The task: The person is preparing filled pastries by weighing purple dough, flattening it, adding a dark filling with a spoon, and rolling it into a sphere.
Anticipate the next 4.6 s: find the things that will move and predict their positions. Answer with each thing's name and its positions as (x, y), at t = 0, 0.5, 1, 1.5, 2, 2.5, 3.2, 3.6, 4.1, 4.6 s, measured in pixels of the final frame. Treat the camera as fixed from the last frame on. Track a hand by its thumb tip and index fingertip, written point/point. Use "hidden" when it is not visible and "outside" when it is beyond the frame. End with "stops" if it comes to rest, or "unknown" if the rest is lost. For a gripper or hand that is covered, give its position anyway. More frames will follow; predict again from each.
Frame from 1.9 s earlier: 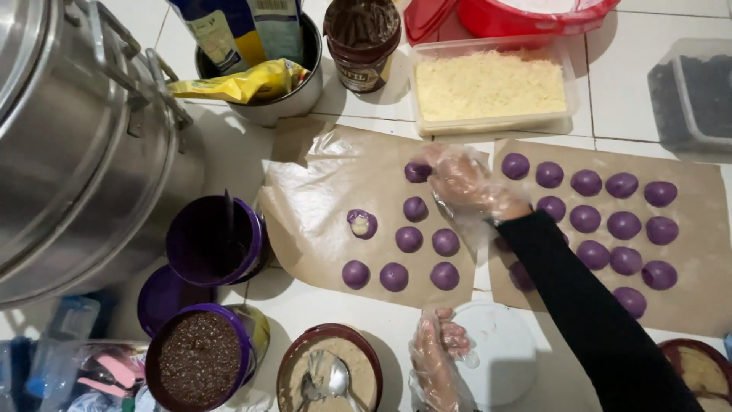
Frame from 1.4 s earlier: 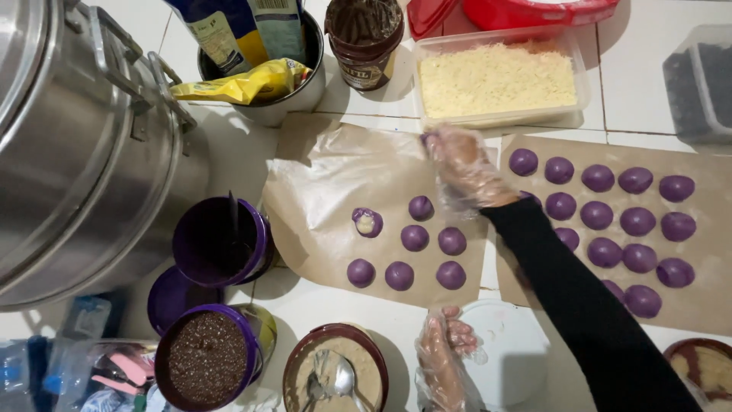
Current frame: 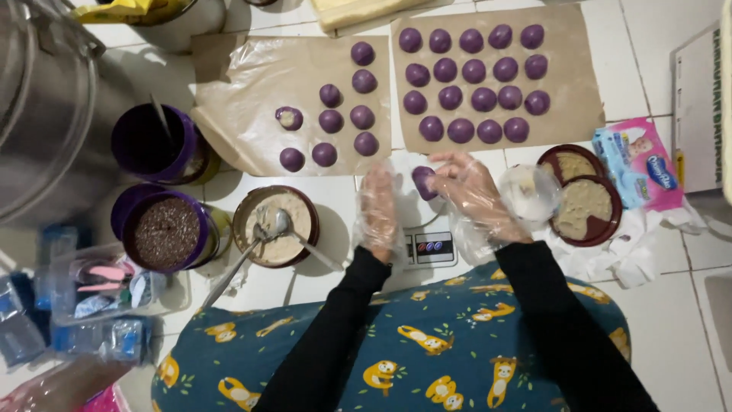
purple dough ball: (424, 182) (418, 187) (412, 192) (407, 196) stops
metal spoon: (241, 262) (253, 239) (262, 220) (246, 202) (238, 204) (236, 205) (237, 203) (223, 209) (301, 196) (388, 223)
metal spoon: (304, 243) (304, 243) (301, 201) (273, 222) (259, 242) (254, 267) (261, 260) (256, 272) (424, 217) (440, 220)
left hand: (376, 184)/(377, 169) (287, 194)/(278, 180) (264, 230)/(260, 236) (260, 213)/(258, 216) (251, 213)/(256, 214) (245, 214)/(254, 215) (240, 213)/(251, 220) (229, 221)/(238, 225) (292, 226)/(283, 224) (369, 242)/(360, 226)
right hand: (420, 185)/(421, 167) (382, 200)/(373, 204) (314, 225)/(318, 216) (279, 249)/(283, 245) (268, 254)/(274, 255) (267, 271)/(260, 264) (284, 263)/(272, 254) (290, 270)/(279, 260) (449, 228)/(444, 225) (453, 228)/(448, 225)

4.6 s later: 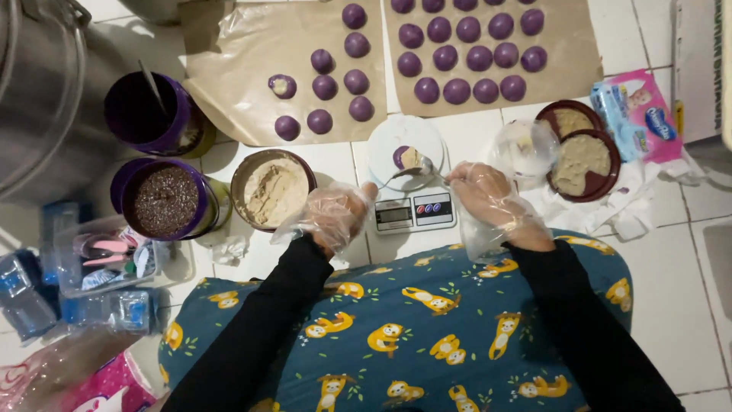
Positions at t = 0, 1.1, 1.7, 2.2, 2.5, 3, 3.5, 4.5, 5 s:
metal spoon: (387, 183) (375, 174) (243, 207) (227, 243) (241, 204) (218, 193) (214, 183) (382, 167) (381, 171)
metal spoon: (438, 175) (436, 162) (310, 217) (310, 217) (275, 212) (223, 195) (216, 215) (449, 170) (444, 176)
left hand: (368, 202)/(359, 188) (334, 211)/(345, 182) (233, 205)/(221, 216) (315, 185)/(315, 163) (241, 207)/(226, 215) (219, 218)/(227, 223) (215, 205)/(224, 219) (352, 188)/(350, 182) (371, 189)/(356, 176)
right hand: (452, 186)/(446, 184) (474, 168)/(459, 168) (347, 168)/(337, 178) (419, 163)/(417, 163) (323, 205)/(327, 183) (312, 194)/(302, 192) (309, 211)/(294, 203) (466, 178)/(464, 176) (471, 184)/(467, 183)

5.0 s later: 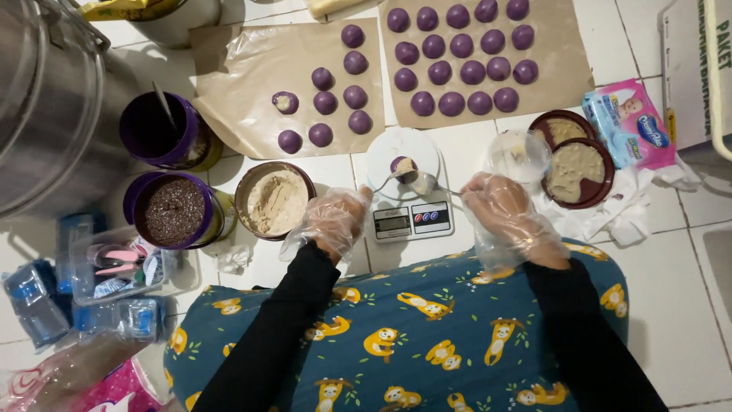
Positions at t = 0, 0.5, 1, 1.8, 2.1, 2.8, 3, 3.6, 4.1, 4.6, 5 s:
purple dough ball: (403, 168) (403, 168) (403, 168) (403, 168) (403, 168) (409, 159) (411, 149) (425, 156) (427, 134) (434, 143) (415, 155)
metal spoon: (382, 184) (378, 187) (282, 191) (251, 222) (243, 229) stops
metal spoon: (441, 189) (442, 166) (406, 168) (312, 204) stops
left hand: (372, 202)/(358, 190) (379, 191)/(346, 203) (278, 210)/(268, 206) (287, 223)/(269, 226) (395, 187)/(375, 195) (388, 157)/(390, 162) (387, 140)/(393, 143) (399, 142)/(410, 122) (382, 119)/(382, 104) (430, 124)/(436, 116) (405, 125)/(423, 138)
right hand: (469, 197)/(466, 195) (468, 176)/(460, 171) (445, 183)/(425, 171) (444, 164)/(453, 172) (433, 172)/(424, 152) (427, 162)/(424, 154) (437, 146)/(437, 143) (456, 156)/(460, 140) (464, 140)/(468, 127) (444, 146)/(452, 133) (425, 157)/(435, 134)

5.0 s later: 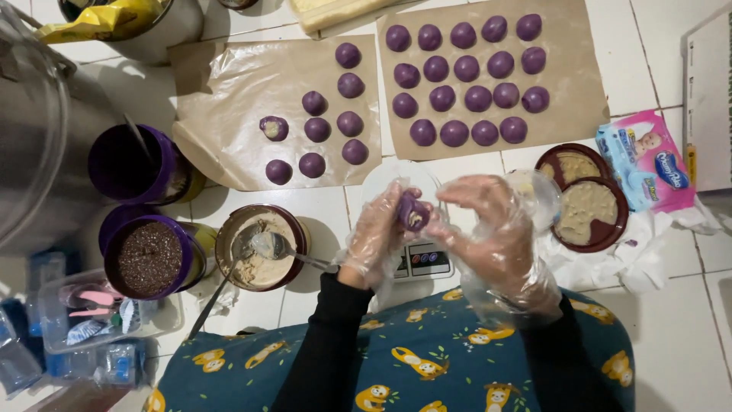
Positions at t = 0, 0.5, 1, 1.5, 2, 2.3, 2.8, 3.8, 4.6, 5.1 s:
purple dough ball: (413, 213) (414, 212) (417, 219) (424, 224) (418, 225) (419, 223) (420, 215) (413, 219) (418, 217) (417, 224)
left hand: (402, 180)/(422, 190) (416, 185)/(429, 187) (407, 191)/(435, 210) (399, 190)/(454, 223) (385, 194)/(433, 174) (348, 188)/(422, 161) (407, 179)/(431, 205) (395, 182)/(429, 221) (406, 180)/(434, 212) (400, 181)/(429, 208)
right hand: (424, 225)/(436, 201) (426, 217)/(425, 211) (412, 241)/(417, 216) (427, 211)/(437, 198) (422, 241)/(416, 218) (408, 231)/(410, 206) (412, 236)/(428, 178) (419, 225)/(413, 211) (427, 223)/(426, 208) (420, 238)/(415, 206)

